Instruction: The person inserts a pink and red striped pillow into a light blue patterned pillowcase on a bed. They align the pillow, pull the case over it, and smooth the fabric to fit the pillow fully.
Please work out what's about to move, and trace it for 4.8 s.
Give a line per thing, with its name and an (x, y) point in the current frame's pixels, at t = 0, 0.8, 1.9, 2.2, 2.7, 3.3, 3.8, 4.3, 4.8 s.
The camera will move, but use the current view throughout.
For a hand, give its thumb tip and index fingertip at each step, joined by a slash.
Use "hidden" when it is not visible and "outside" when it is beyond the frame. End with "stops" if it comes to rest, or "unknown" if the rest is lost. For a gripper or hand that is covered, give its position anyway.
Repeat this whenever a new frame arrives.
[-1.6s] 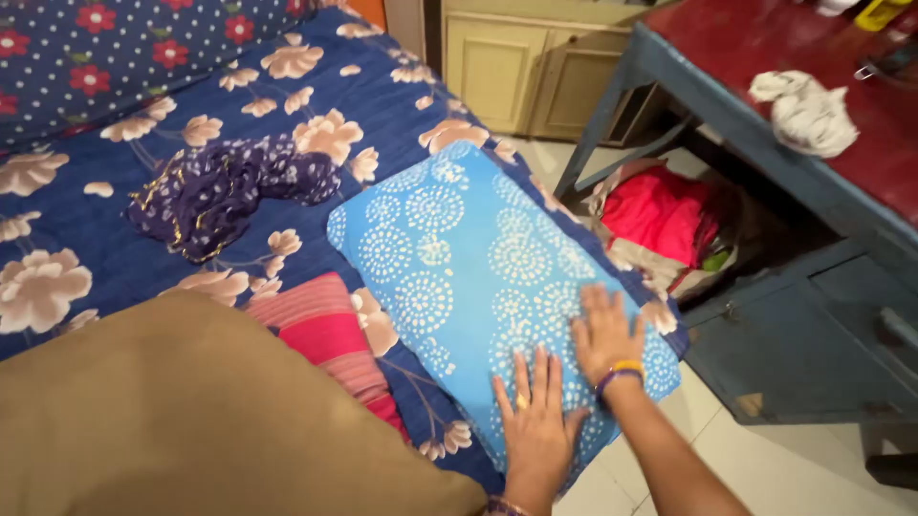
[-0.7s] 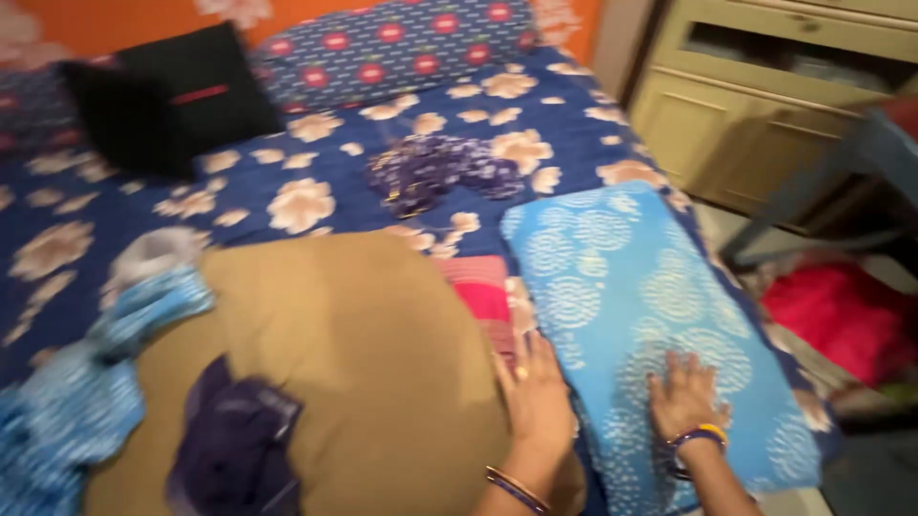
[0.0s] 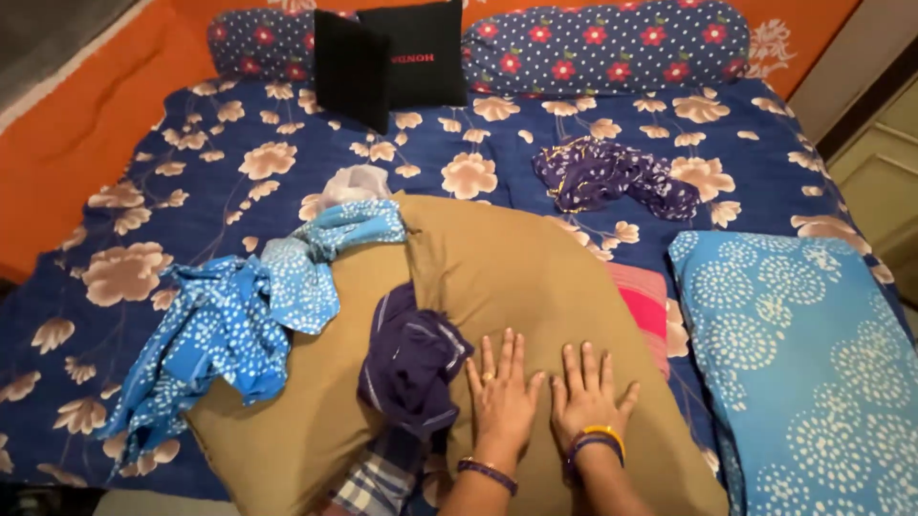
light blue patterned pillowcase: (318, 258) (318, 258) (318, 258) (318, 258) (318, 258) (318, 258) (318, 258) (342, 251) (395, 264)
dark purple cloth with white stitching: (412, 361) (412, 361) (435, 352) (435, 351) (439, 351) (434, 341) (443, 359) stops
left hand: (540, 376)/(517, 335) (555, 358)/(535, 314) (488, 332)/(484, 330) (503, 327)/(487, 318) (520, 331)/(500, 308) (458, 289)/(439, 292) (440, 277)/(419, 273) (373, 292)/(332, 316) (496, 281)/(489, 284)
right hand: (556, 381)/(570, 348) (580, 365)/(602, 334) (581, 360)/(602, 328) (581, 359)/(603, 327) (532, 360)/(544, 315) (508, 332)/(519, 298) (507, 329)/(512, 288) (505, 328)/(503, 281) (506, 328)/(512, 287)

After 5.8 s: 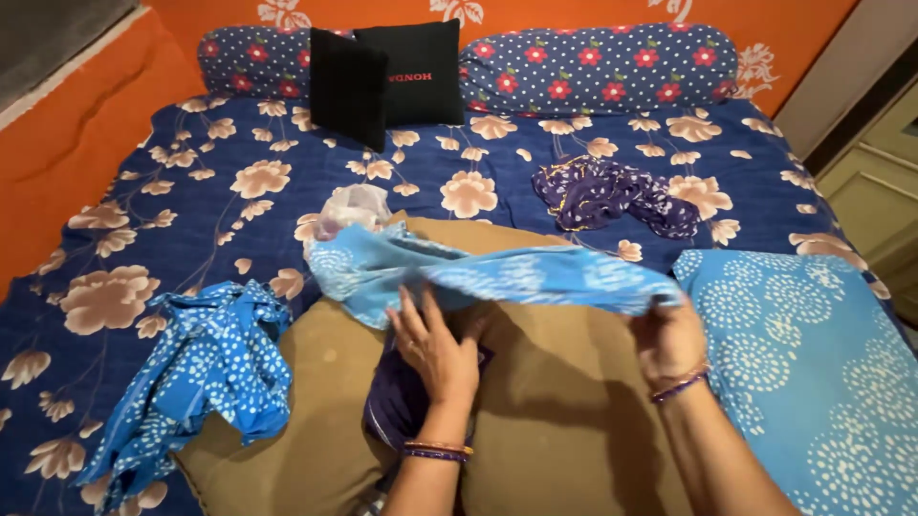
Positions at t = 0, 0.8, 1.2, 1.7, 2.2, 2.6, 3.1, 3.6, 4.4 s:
pink and red striped pillow: (659, 319) (659, 319) (659, 319) (659, 319) (659, 319) (659, 319) (659, 319) (739, 287) (729, 260)
light blue patterned pillowcase: (480, 275) (476, 302) (507, 299) (501, 303) (496, 307) (510, 303) (514, 302) (522, 299) (477, 301)
left hand: (481, 319)/(424, 286) (569, 360)/(568, 352) (536, 374)/(504, 328) (568, 390)/(573, 361) (620, 369)/(615, 351) (625, 360)/(613, 351) (650, 361)/(654, 332) (644, 313)/(652, 298) (580, 322)/(576, 322)
right hand: (656, 294)/(644, 289) (577, 374)/(572, 345) (690, 331)/(672, 325) (615, 405)/(610, 362) (622, 365)/(617, 367) (687, 350)/(681, 344) (676, 340)/(657, 341) (725, 283)/(736, 279) (668, 215)/(701, 188)

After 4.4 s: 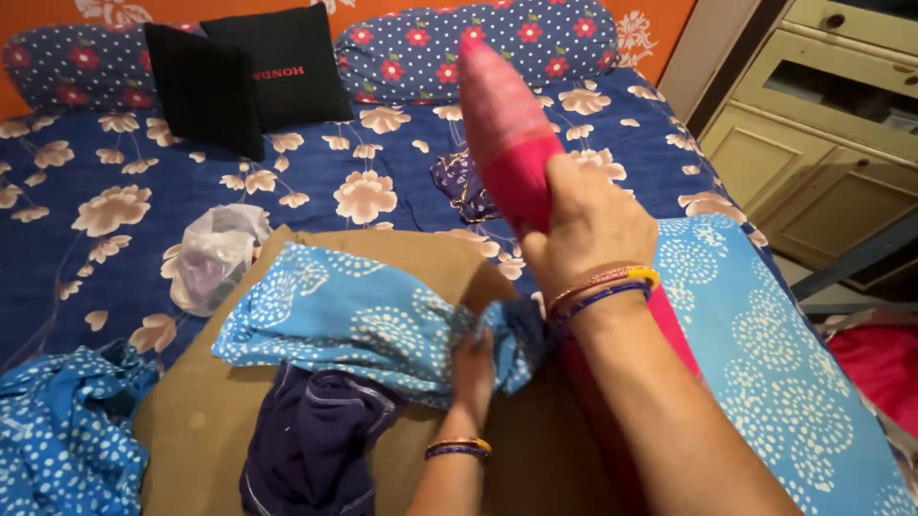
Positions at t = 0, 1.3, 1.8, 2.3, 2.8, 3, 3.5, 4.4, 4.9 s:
pink and red striped pillow: (581, 272) (528, 418) (511, 414) (497, 476) stops
light blue patterned pillowcase: (376, 322) (356, 319) (361, 361) (364, 355) (469, 252) (493, 279) (434, 331) (472, 326) (498, 345)
left hand: (484, 329)/(483, 328) (266, 172)/(292, 161) (489, 337)/(465, 315) (415, 362)/(405, 322) (442, 186)/(452, 172) (484, 270)/(448, 226) (383, 364)/(375, 338) (449, 336)/(466, 346) (454, 414)/(447, 375)
right hand: (522, 223)/(549, 190) (443, 393)/(463, 321) (445, 395)/(456, 348) (462, 397)/(488, 343) (471, 397)/(480, 347) (472, 392)/(487, 348) (469, 388)/(478, 365) (477, 404)/(480, 362) (529, 383)/(516, 375)

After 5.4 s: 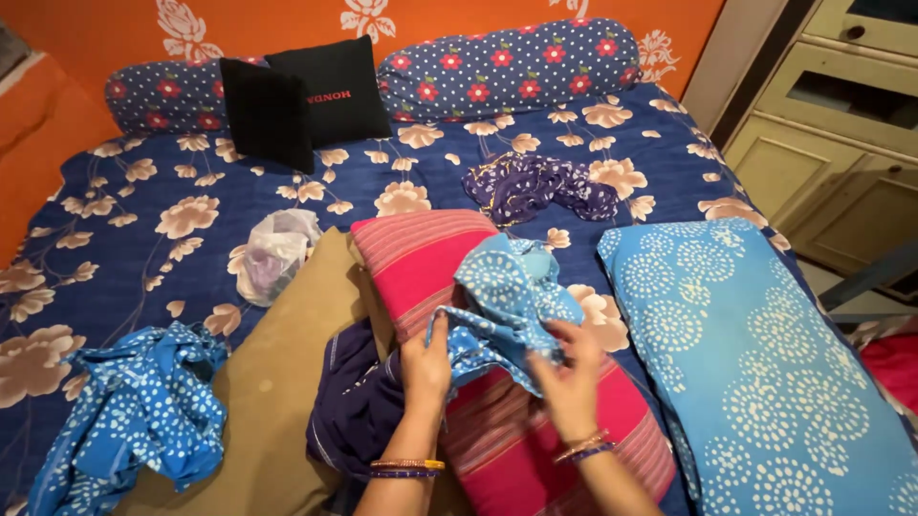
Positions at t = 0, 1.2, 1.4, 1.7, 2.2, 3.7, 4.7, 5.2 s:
pink and red striped pillow: (509, 387) (509, 387) (509, 387) (509, 387) (509, 387) (509, 387) (456, 314) (460, 373)
light blue patterned pillowcase: (505, 312) (509, 350) (514, 331) (550, 348) (545, 350) (410, 194) (410, 208) (414, 236)
left hand: (439, 313)/(452, 340) (390, 337)/(381, 328) (392, 340)/(388, 337) (493, 373)/(461, 330) (414, 324)/(418, 314) (329, 233)/(326, 224) (319, 213)/(321, 214) (356, 249)/(354, 260)
right hand: (538, 354)/(557, 325) (619, 308)/(600, 306) (653, 295)/(633, 295) (610, 287)/(596, 292) (625, 351)/(625, 334) (511, 222)/(506, 216) (430, 334)/(418, 274) (479, 422)/(446, 390)

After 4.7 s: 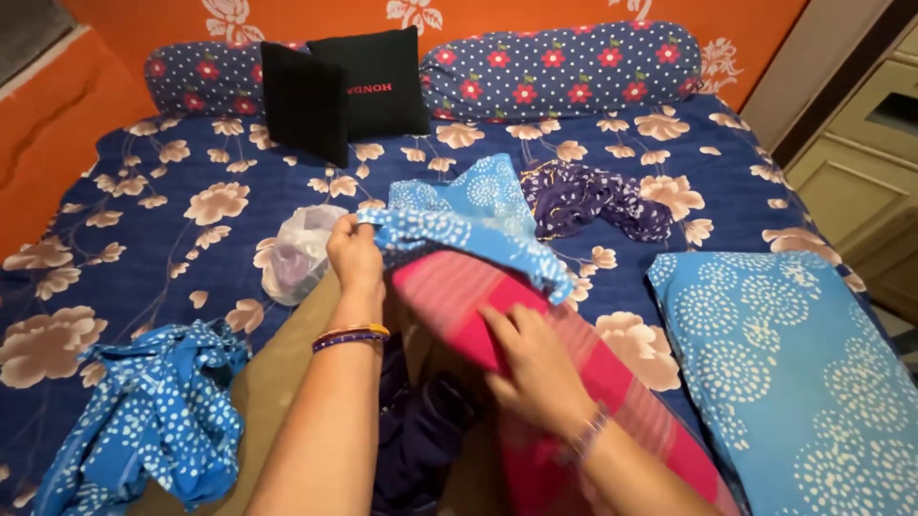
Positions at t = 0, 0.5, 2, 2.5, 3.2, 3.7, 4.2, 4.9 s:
pink and red striped pillow: (559, 387) (554, 461) (606, 409) (555, 434) outside (528, 450) outside outside
light blue patterned pillowcase: (470, 222) (474, 254) (475, 224) (484, 233) (463, 260) (440, 287) (448, 300) (449, 308)
left hand: (373, 219)/(375, 220) (410, 264)/(406, 274) (419, 246)/(417, 259) (420, 233)/(431, 245) (367, 304)/(377, 298) (390, 384)/(392, 379) (423, 401)/(397, 395) (437, 420)/(417, 422)
right hand: (492, 376)/(486, 307) (552, 498)/(516, 455) (658, 450)/(640, 368) (534, 414)/(518, 347) (415, 410)/(383, 351) (400, 375)/(404, 359) (440, 430)/(445, 363) (445, 471)/(465, 374)

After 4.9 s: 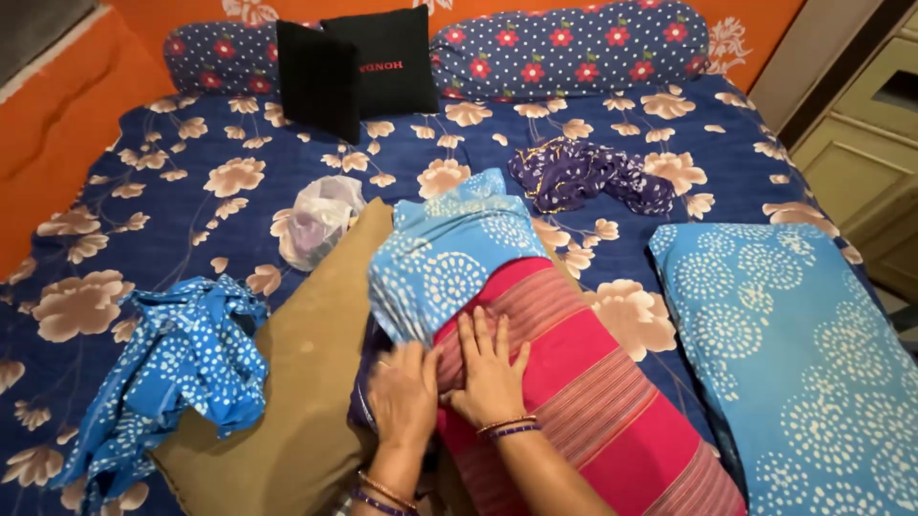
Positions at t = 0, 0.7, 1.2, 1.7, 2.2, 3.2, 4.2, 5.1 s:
pink and red striped pillow: (567, 384) (580, 386) (553, 388) (587, 367) (573, 364) (663, 384) (671, 379) (631, 343)
light blue patterned pillowcase: (452, 255) (457, 263) (452, 263) (494, 212) (484, 198) (467, 183) (456, 221) (473, 203)
left hand: (441, 354)/(423, 356) (460, 364)/(450, 368) (466, 354)/(446, 356) (452, 320)/(445, 315) (460, 242)/(466, 222) (493, 223)/(504, 197) (563, 260)/(546, 245) (425, 326)/(424, 316)
right hand: (448, 402)/(466, 317) (463, 384)/(473, 324) (562, 329)/(582, 299) (584, 305)/(620, 289) (529, 317)/(579, 286) (515, 313)/(572, 253) (550, 280)/(572, 274) (559, 240)/(589, 232)

